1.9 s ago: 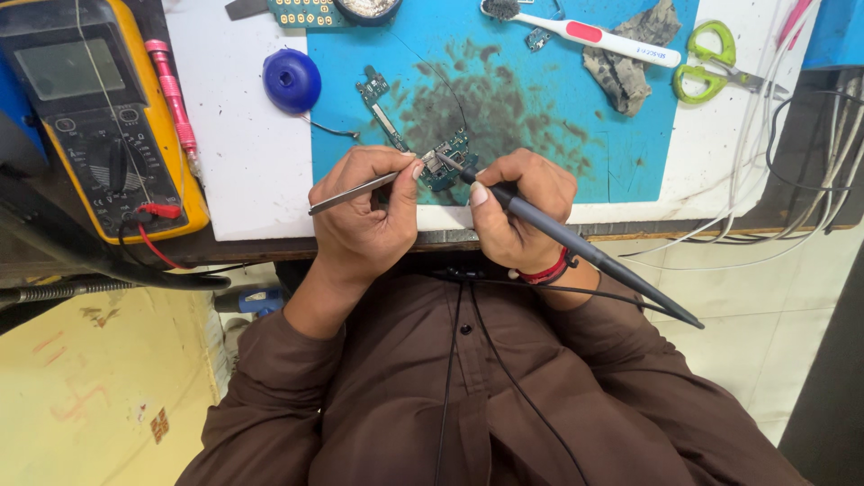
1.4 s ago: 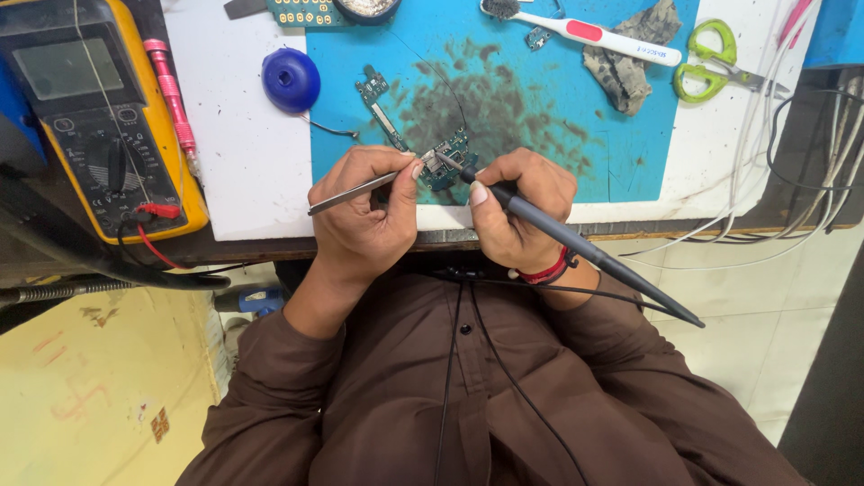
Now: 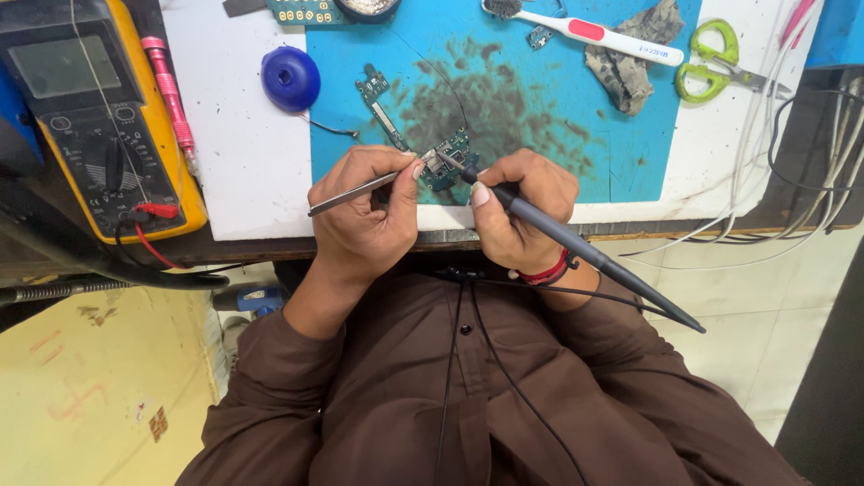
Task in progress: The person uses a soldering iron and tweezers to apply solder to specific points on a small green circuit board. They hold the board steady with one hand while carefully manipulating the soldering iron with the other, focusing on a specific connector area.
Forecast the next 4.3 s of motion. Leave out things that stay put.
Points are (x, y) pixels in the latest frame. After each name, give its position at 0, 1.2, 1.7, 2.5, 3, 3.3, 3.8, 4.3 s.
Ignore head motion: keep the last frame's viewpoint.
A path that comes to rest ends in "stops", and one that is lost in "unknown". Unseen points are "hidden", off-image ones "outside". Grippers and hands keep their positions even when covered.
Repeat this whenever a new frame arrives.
grey and black soldering iron: (537, 220) (524, 230) stops

